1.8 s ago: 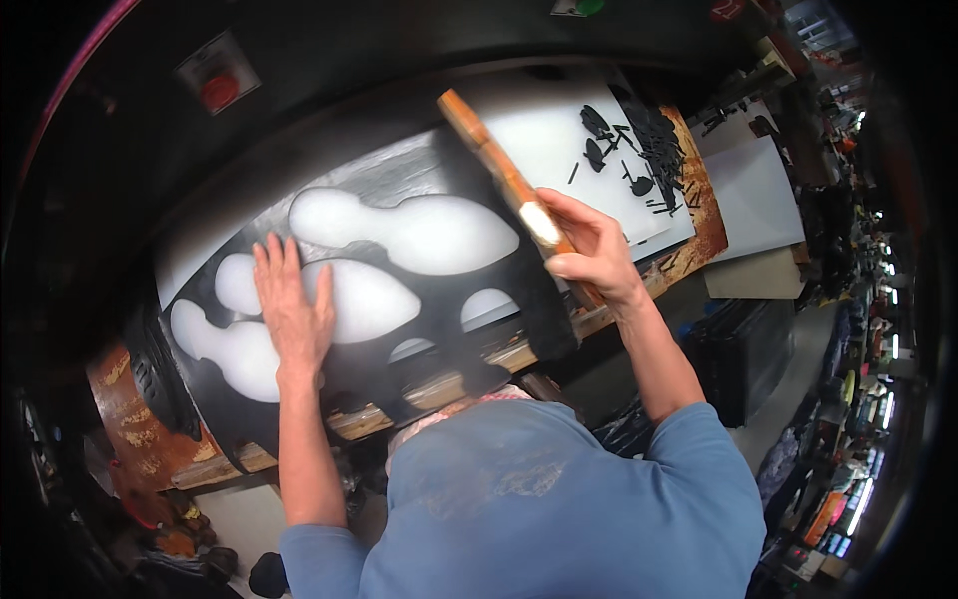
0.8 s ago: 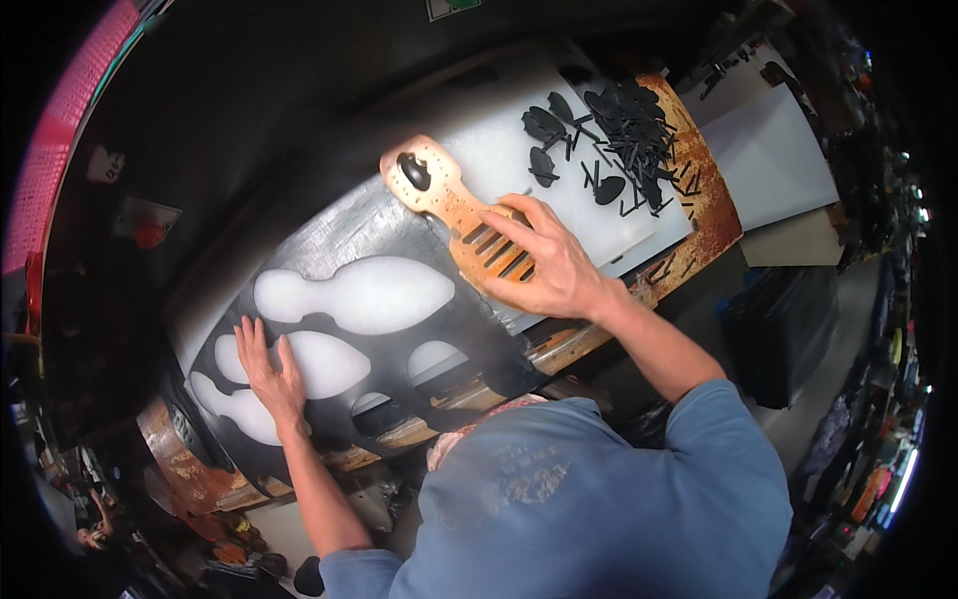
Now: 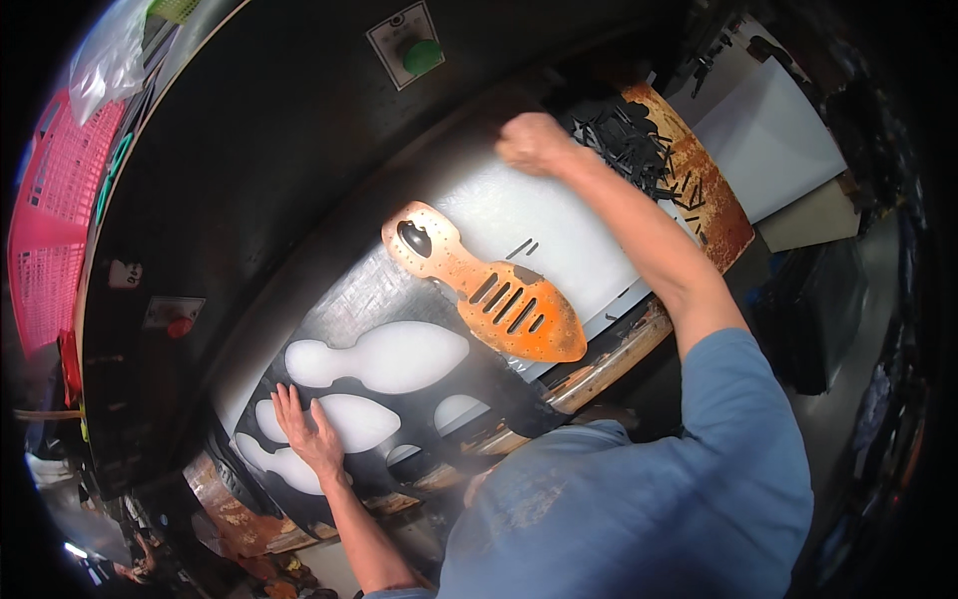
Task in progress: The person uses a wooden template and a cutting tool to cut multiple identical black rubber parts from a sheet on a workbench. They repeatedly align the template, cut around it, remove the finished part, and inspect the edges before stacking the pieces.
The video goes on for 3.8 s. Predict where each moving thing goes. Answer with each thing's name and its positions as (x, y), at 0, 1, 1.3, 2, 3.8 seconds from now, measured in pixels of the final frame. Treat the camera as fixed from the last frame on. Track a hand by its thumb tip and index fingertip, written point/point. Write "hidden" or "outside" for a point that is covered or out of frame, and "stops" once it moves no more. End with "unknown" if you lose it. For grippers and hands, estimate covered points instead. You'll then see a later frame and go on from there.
orange sole-shaped cutting die: (479, 285) (501, 238) (556, 180) (577, 202) (577, 202)
black rubber sheet with cut-out holes: (392, 392) (422, 383) (460, 382) (477, 384) (771, 344)
left hand: (312, 405)/(292, 387) (340, 413)/(310, 394) (402, 428)/(360, 410) (355, 463)/(343, 462) (842, 509)/(850, 495)
right hand: (503, 145)/(520, 152) (536, 313)/(507, 249) (552, 259)/(543, 192) (527, 386)/(539, 361) unknown

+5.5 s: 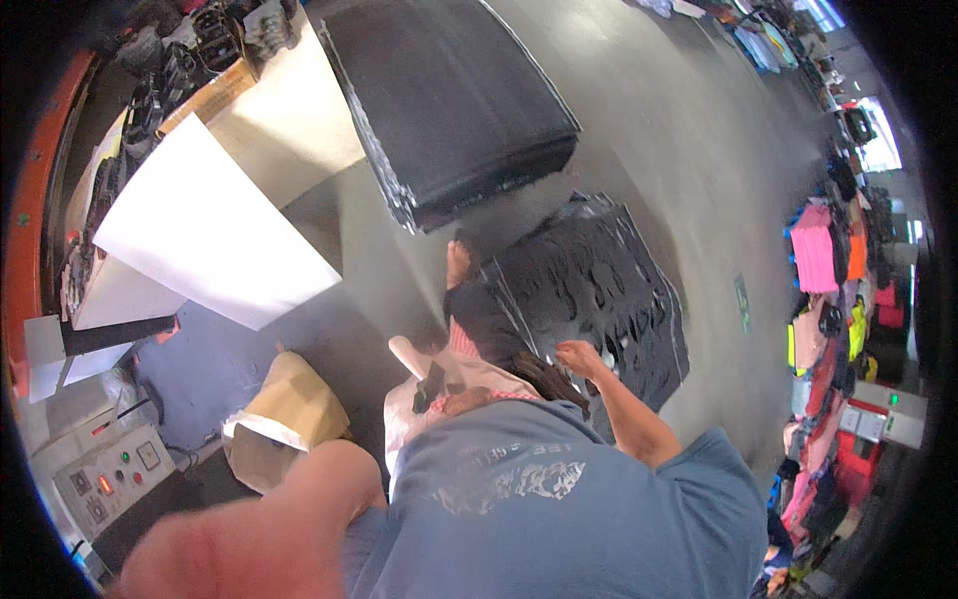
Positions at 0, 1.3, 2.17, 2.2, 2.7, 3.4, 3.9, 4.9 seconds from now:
large black rubber sheet: (442, 82) (384, 6) (416, 22) (417, 23) (447, 39) (618, 85) (598, 114) (443, 534)
left hand: outside (402, 88)/(376, 65) (401, 106)/(374, 103) (404, 110)/(377, 108) (472, 151)/(446, 144) (587, 175)/(584, 113) (518, 277)/(509, 227) (426, 540)/(428, 531)
right hand: (557, 353)/(557, 349) (397, 12)/outside (467, 93)/(468, 88) (476, 101)/(477, 97) (541, 177)/(564, 176) (774, 32)/(772, 20) outside (447, 317)/(417, 315)

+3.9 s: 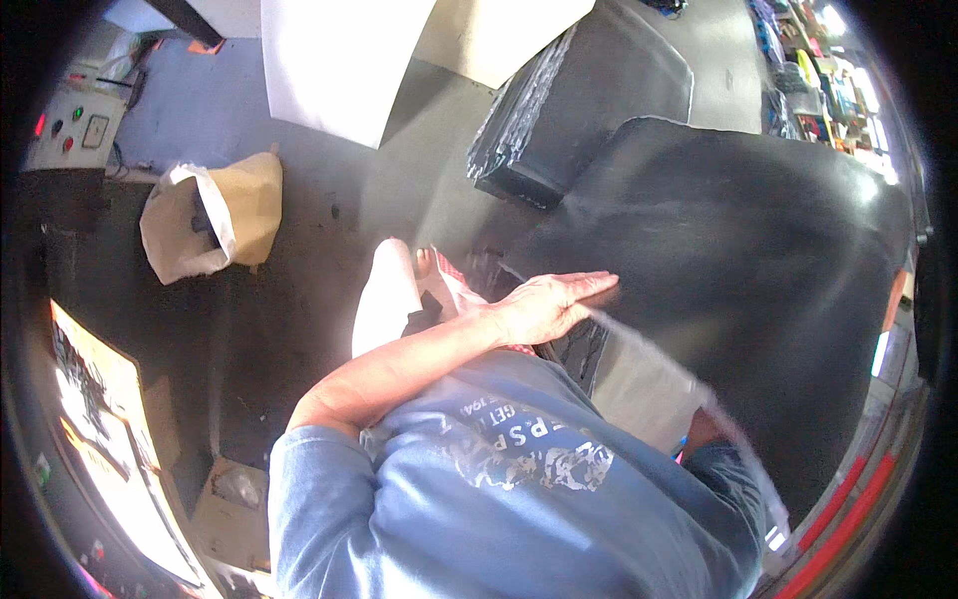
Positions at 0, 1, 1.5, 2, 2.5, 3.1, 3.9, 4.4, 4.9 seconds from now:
orange sole-shaped cutting die: (102, 457) (102, 457) (102, 457) (102, 457) (102, 457) (102, 457) (102, 457) (102, 457) (89, 427)
large black rubber sheet: (733, 285) (362, 508) (232, 440) (144, 526) (176, 578) (160, 544) (165, 561) (143, 528) (139, 538)
left hand: (589, 311)/(617, 277) (288, 438)/(294, 431) (249, 478)/(253, 462) (199, 535)/(204, 526) (235, 576)/(242, 572) (230, 589)/(230, 580) (170, 550)/(157, 549) (142, 529)/(133, 528) (157, 540)/(145, 536)
right hand: (813, 249)/(817, 239) (597, 312)/(570, 285) (383, 229)/(345, 228) unknown

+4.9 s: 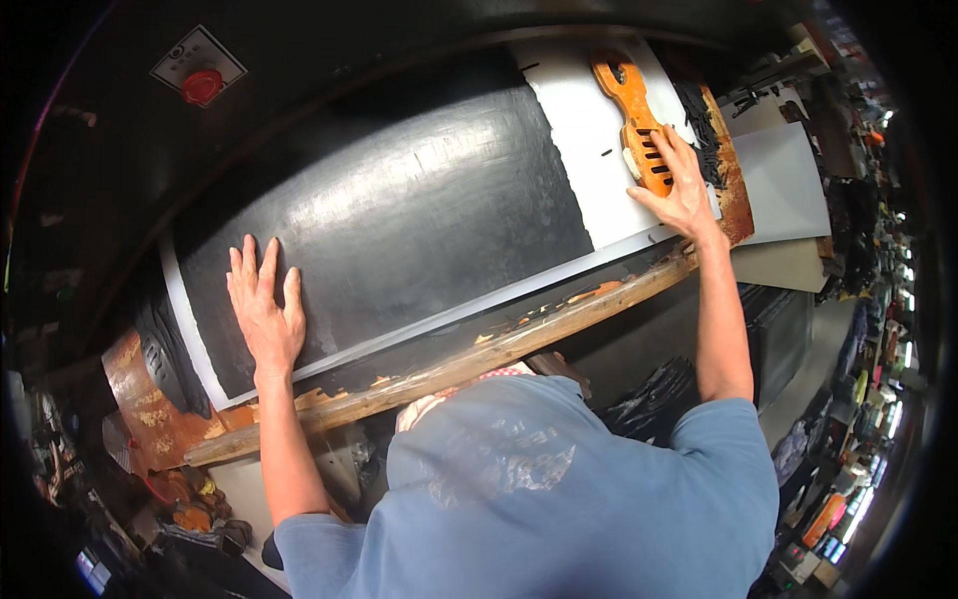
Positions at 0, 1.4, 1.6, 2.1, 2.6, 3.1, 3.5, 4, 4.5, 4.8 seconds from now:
orange sole-shaped cutting die: (639, 126) (443, 207) (443, 207) (458, 184) (474, 167) (318, 228) (279, 205) (277, 221) (282, 227) (268, 254)
large black rubber sheet: (389, 217) (389, 217) (389, 217) (322, 247) (332, 238) (358, 226) stops
left hand: (290, 273)/(275, 239) (249, 309)/(229, 282) (253, 308)/(230, 284) (260, 308)/(224, 287) (242, 325)/(217, 303) (244, 317)/(220, 293) (241, 314)/(216, 282) (235, 334)/(199, 307) (236, 337)/(204, 310) (293, 400)/(289, 394)
right hand: (631, 189)/(657, 130) (600, 75)/(600, 72) (589, 142)/(601, 104) (500, 233)/(481, 169) (488, 267)/(482, 185) (304, 331)/(297, 258) (240, 301)/(238, 234) (246, 317)/(219, 261) (247, 323)/(219, 269) (323, 227)/(332, 206)

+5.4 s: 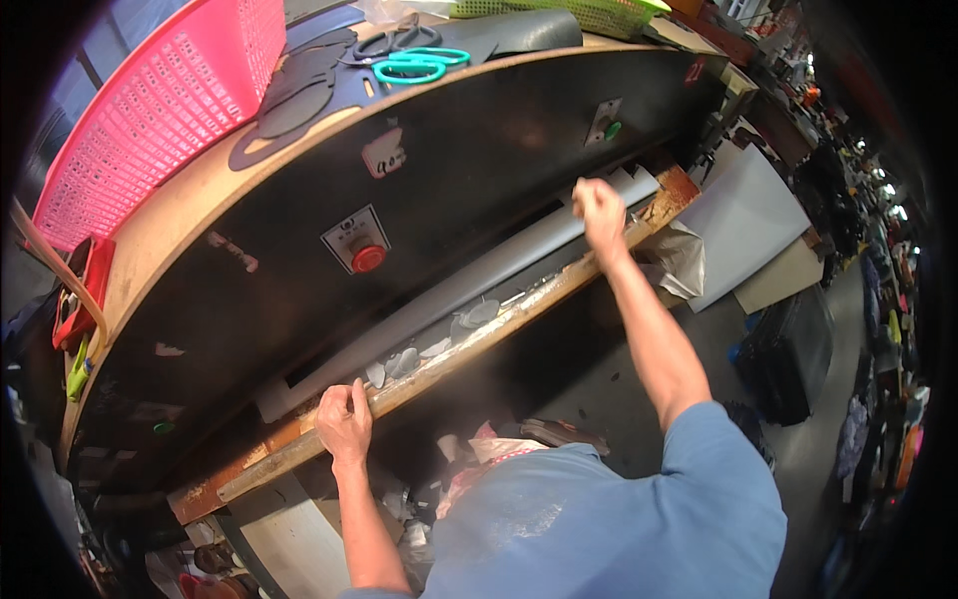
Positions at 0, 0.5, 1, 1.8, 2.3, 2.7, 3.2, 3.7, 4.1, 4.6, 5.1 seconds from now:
orange sole-shaped cutting die: (318, 309) (318, 309) (318, 309) (345, 258) (367, 246) (377, 248) (390, 228) (378, 234) (367, 241) (354, 279) hidden
black slotted rubber sole: hidden hidden hidden hidden (320, 240) (260, 305) (204, 334) stops
left hand: (354, 380)/(350, 393) (353, 377)/(348, 391) (371, 376)/(363, 387) (299, 325)/(279, 294) (369, 284)/(344, 272) (252, 368)/(259, 363) (197, 371)/(189, 367) (316, 312)/(291, 294) (313, 313)/(289, 297) (384, 373)/(379, 379) (366, 366)/(363, 379)
right hand: (573, 179)/(571, 194) (530, 262)/(536, 267) (541, 241)/(545, 255) (318, 281)/(308, 232) (342, 239)/(330, 224) (349, 227)/(340, 227) (370, 235)/(359, 210) (370, 275)/(347, 229) (369, 284)/(344, 230) (369, 291)/(364, 241) (588, 164)/(587, 182)

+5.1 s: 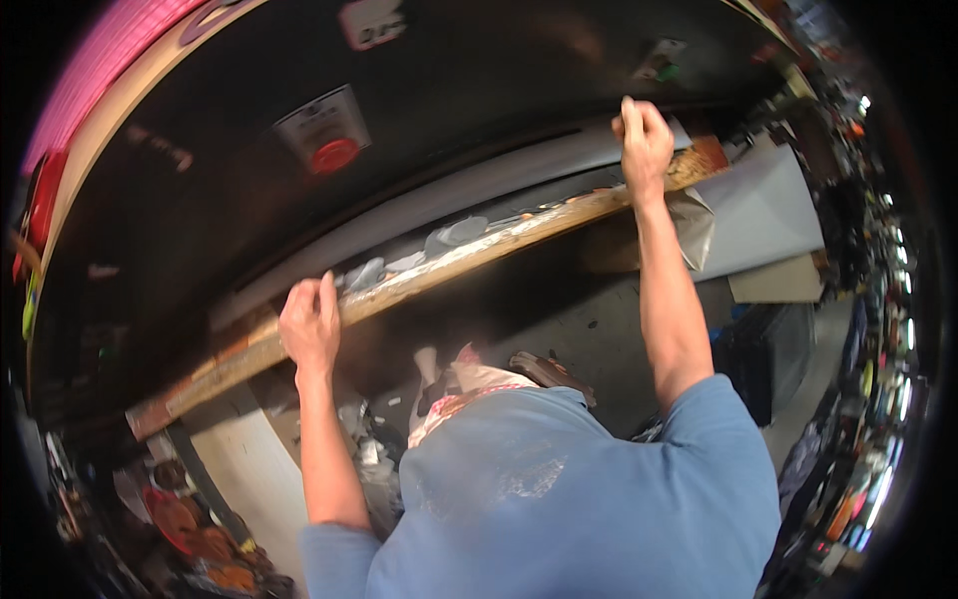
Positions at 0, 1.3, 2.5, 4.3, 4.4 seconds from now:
orange sole-shaped cutting die: hidden (332, 152) (364, 115) (395, 111) (393, 112)
black slotted rubber sole: hidden hidden (297, 136) (162, 242) (162, 242)
left hand: (326, 279)/(322, 292) (328, 243)/(327, 240) (298, 202)/(301, 188) (331, 266)/(328, 247) (347, 271)/(344, 256)
right hand: (621, 99)/(614, 118) (392, 165)/(407, 123) (371, 132)/(370, 111) (404, 158)/(400, 98) (400, 158)/(396, 98)

